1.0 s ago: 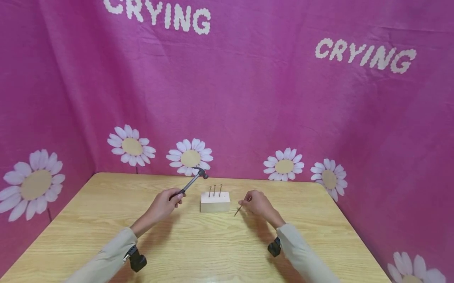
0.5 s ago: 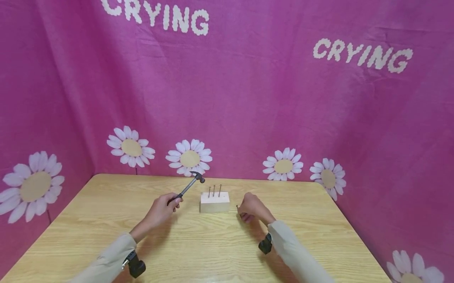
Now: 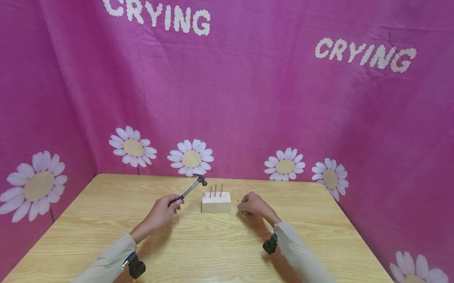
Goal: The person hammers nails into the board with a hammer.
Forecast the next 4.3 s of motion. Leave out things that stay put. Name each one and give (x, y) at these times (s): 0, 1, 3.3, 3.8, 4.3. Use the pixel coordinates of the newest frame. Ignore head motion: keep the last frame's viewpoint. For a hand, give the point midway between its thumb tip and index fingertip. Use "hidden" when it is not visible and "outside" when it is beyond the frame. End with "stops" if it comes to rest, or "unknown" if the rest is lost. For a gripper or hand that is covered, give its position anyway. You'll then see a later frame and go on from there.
claw hammer with black grip: (189, 189) (190, 194) (212, 176) (210, 184) (211, 172)
metal nail: (240, 208) (226, 191) stops
left hand: (187, 199) (188, 203) (205, 185) stops
right hand: (245, 205) (229, 185) stops

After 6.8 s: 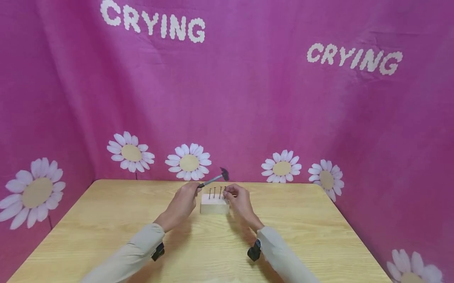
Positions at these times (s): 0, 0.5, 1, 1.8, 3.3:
claw hammer with black grip: (210, 181) (210, 174) (208, 187) (183, 197) (183, 206)
left hand: (204, 187) (205, 189) (202, 193) (188, 201) (187, 209)

